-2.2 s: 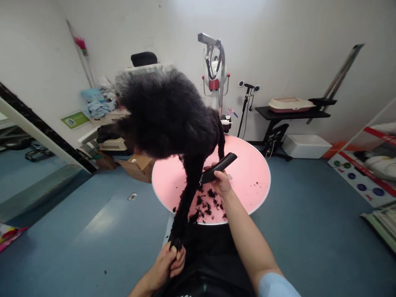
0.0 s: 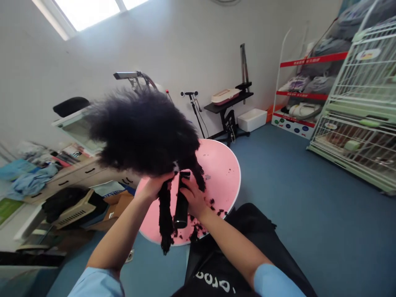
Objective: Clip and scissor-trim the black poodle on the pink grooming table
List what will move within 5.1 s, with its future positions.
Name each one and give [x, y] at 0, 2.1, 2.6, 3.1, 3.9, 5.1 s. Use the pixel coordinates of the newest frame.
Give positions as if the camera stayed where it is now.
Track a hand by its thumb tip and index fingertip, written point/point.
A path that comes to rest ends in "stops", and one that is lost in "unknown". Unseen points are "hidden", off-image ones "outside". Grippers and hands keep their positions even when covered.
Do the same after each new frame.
black electric hair clipper: [182, 200] [174, 192] [170, 190] [180, 184] [229, 196] [207, 179]
black poodle: [164, 148] hidden hidden hidden hidden [144, 136]
right hand: [182, 191]/[177, 184] [181, 189]/[172, 182] [181, 186]/[176, 176] [184, 188]/[183, 180] [226, 194]/[227, 192] [206, 176]/[202, 179]

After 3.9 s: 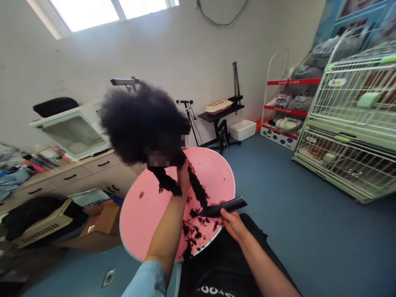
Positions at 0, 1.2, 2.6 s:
black electric hair clipper: [223, 208] [202, 190] [176, 206]
black poodle: hidden [140, 144] [133, 138]
right hand: [221, 206]/[221, 204] [201, 187]/[197, 190] [174, 222]/[178, 209]

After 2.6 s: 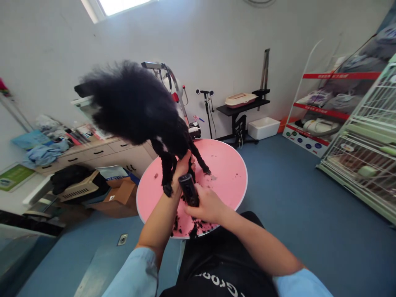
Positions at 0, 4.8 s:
black electric hair clipper: [189, 191] [180, 156]
right hand: [186, 204]/[191, 193] [175, 161]/[175, 152]

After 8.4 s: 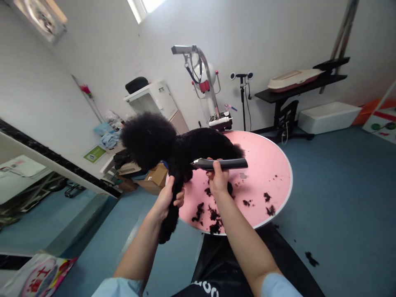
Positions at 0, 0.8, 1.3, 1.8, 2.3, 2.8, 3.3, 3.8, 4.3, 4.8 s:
black electric hair clipper: [220, 164] [211, 167] [188, 168] [178, 178] [189, 175] [192, 177] [196, 179] [194, 144] [191, 163] [142, 114]
black poodle: hidden [183, 147] [178, 145] [180, 148] [181, 149] [181, 148] [178, 150] [174, 152] [174, 152] [187, 150]
right hand: [215, 159]/[218, 160] [196, 168]/[199, 161] [177, 174]/[179, 163] [170, 183]/[171, 174] [180, 174]/[182, 169] unknown

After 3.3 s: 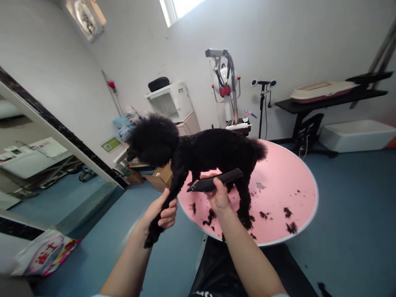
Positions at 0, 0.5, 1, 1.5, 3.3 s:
black electric hair clipper: [215, 181] [221, 146] [213, 164] [170, 111] [188, 167]
black poodle: [201, 150] [194, 152] [192, 151] [203, 152] [197, 141]
left hand: [171, 189]/[172, 206] [181, 196]/[183, 210] [183, 196]/[185, 208] [195, 188]/[197, 189] [186, 149]/[198, 133]
right hand: [212, 179]/[211, 176] [206, 157]/[208, 152] [202, 169]/[205, 163] [166, 123]/[174, 121] [201, 155]/[194, 165]

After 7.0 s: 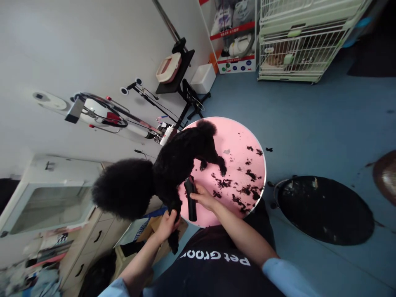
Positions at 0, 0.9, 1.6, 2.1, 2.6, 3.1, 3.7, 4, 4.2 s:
black electric hair clipper: [191, 199] [195, 182] [192, 192] [187, 205] [178, 212] [181, 194] [180, 182] [174, 183] [176, 179]
right hand: [189, 194]/[187, 186] [193, 180]/[191, 171] [190, 191]/[188, 181] [184, 199]/[183, 191] [176, 205]/[177, 195] [178, 186]/[182, 180] [178, 173]/[184, 171] [175, 171]/[181, 170] [176, 169]/[181, 167]

